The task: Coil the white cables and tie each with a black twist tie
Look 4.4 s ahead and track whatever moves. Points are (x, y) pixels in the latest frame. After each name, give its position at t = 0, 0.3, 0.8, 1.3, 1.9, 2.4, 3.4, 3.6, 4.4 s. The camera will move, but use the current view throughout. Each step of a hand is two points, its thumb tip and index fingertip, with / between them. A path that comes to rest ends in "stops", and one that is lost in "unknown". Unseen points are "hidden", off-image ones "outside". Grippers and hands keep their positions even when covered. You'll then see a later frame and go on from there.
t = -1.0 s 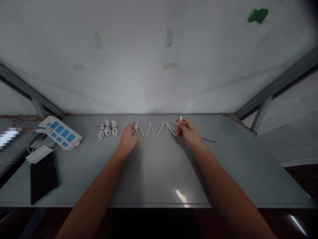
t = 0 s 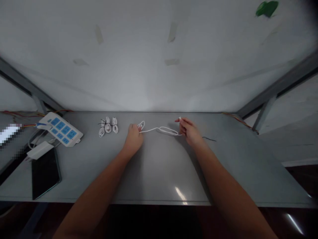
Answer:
white cable: (159, 129) (160, 129) (164, 133) (163, 127) (163, 126) (162, 126) (160, 124) stops
left hand: (139, 129)/(141, 131) (138, 129)/(140, 131) (135, 127)/(136, 128) (134, 123)/(134, 121) (129, 128)/(134, 125) (134, 127)/(133, 123) (131, 122)/(129, 118) (128, 119)/(126, 117) (150, 130)/(149, 128)
right hand: (179, 118)/(176, 122) (184, 116)/(181, 119) (200, 111)/(197, 116) unknown

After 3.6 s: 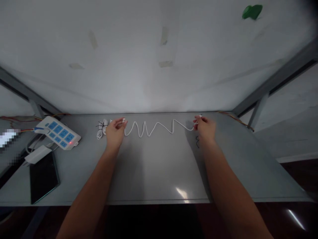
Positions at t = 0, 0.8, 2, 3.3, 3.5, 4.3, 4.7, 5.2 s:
white cable: (158, 125) (156, 124) (155, 126) (154, 138) (154, 137) (156, 134) (150, 131) (159, 137)
black twist tie: (197, 139) (197, 139) (197, 139) (197, 139) (197, 139) (197, 139) (195, 137) (158, 123)
left hand: (126, 121)/(123, 119) (147, 131)/(147, 129) (141, 127)/(142, 125) (151, 132)/(154, 128) (153, 132)/(154, 128) (151, 130)/(151, 134) (147, 129)/(148, 132) (155, 134)/(156, 131)
right hand: (197, 115)/(195, 119) (165, 130)/(162, 130) (169, 123)/(168, 126) (156, 131)/(156, 136) (157, 132)/(157, 132) (174, 130)/(173, 129) (199, 141)/(199, 140) (162, 130)/(163, 131)

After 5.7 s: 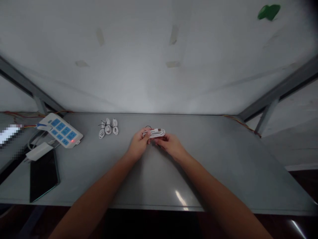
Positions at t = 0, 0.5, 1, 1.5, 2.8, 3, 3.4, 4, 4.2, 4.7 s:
white cable: (155, 133) (154, 134) (154, 137) (153, 141) (154, 138) (155, 141) (155, 140) (155, 138) (153, 138) (154, 141)
black twist tie: (149, 127) (150, 130) (153, 134) (157, 138) (157, 137) (157, 138) (157, 138) (157, 137) (155, 137) (156, 140)
left hand: (152, 131)/(153, 132) (149, 132)/(152, 132) (153, 138)/(157, 139) (156, 134)/(154, 137) (156, 134)/(158, 137) (157, 136)/(158, 137) (158, 138)/(158, 134) (157, 137)/(157, 132) (155, 137)/(157, 135) (157, 139)/(159, 137)
right hand: (153, 140)/(153, 139) (157, 142)/(155, 144) (159, 139)/(153, 142) (161, 136)/(156, 139) (162, 137)/(159, 139) (161, 138)/(159, 141) (160, 136)/(161, 138) (158, 139)/(158, 133) (159, 140)/(154, 137) (159, 141)/(156, 142)

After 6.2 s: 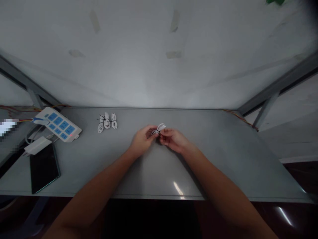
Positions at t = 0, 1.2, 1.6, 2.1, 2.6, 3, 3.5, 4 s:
white cable: (158, 130) (153, 123) stops
black twist tie: (159, 132) (155, 123) stops
left hand: (158, 135)/(158, 129) (154, 130)/(156, 123) (147, 129)/(147, 121) stops
right hand: (159, 133)/(161, 134) (164, 127)/(166, 118) (163, 130)/(166, 120) unknown

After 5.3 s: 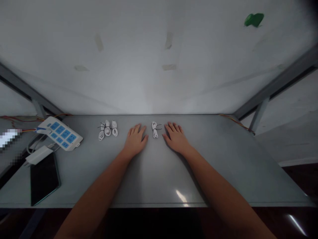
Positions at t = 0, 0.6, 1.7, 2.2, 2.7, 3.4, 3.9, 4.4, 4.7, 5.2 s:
white cable: (155, 129) (155, 129) (155, 129) (155, 129) (155, 129) (155, 129) (155, 129) (123, 119) (120, 119) (120, 119)
black twist tie: (157, 129) (157, 129) (157, 129) (157, 129) (157, 129) (157, 129) (157, 129) (121, 119) stops
left hand: (147, 135)/(146, 127) (147, 135)/(146, 127) (147, 135)/(145, 127) (147, 135)/(145, 127) (147, 135)/(145, 127) (147, 135)/(145, 127) (150, 139)/(156, 130) (125, 131)/(124, 122) (114, 129)/(109, 126) (120, 122)/(123, 123)

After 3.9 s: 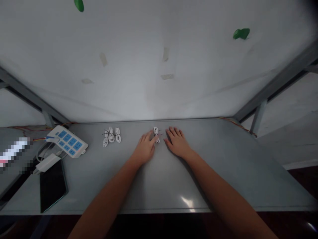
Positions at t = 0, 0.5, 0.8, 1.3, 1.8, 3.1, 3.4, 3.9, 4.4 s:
white cable: (157, 134) (126, 126) (123, 126) stops
black twist tie: (159, 133) (124, 126) (123, 126) stops
coiled white cable with black tie: (118, 135) (118, 135) (118, 135) (114, 133) (156, 141) (157, 142) (159, 143) (153, 140) (155, 145)
left hand: (152, 144)/(158, 135) (128, 137)/(126, 128) (117, 135)/(112, 132) (123, 128)/(125, 129) (156, 141)/(156, 139) (153, 137)/(154, 130) (166, 153)/(163, 135) (156, 138)/(154, 136) (157, 141)/(160, 140)
right hand: (165, 139)/(167, 130) (166, 139)/(167, 130) (166, 139)/(167, 131) (166, 139)/(167, 131) (163, 136)/(160, 139) (161, 141)/(161, 142) (162, 139)/(162, 141) (161, 141)/(160, 143) (161, 144)/(162, 146)

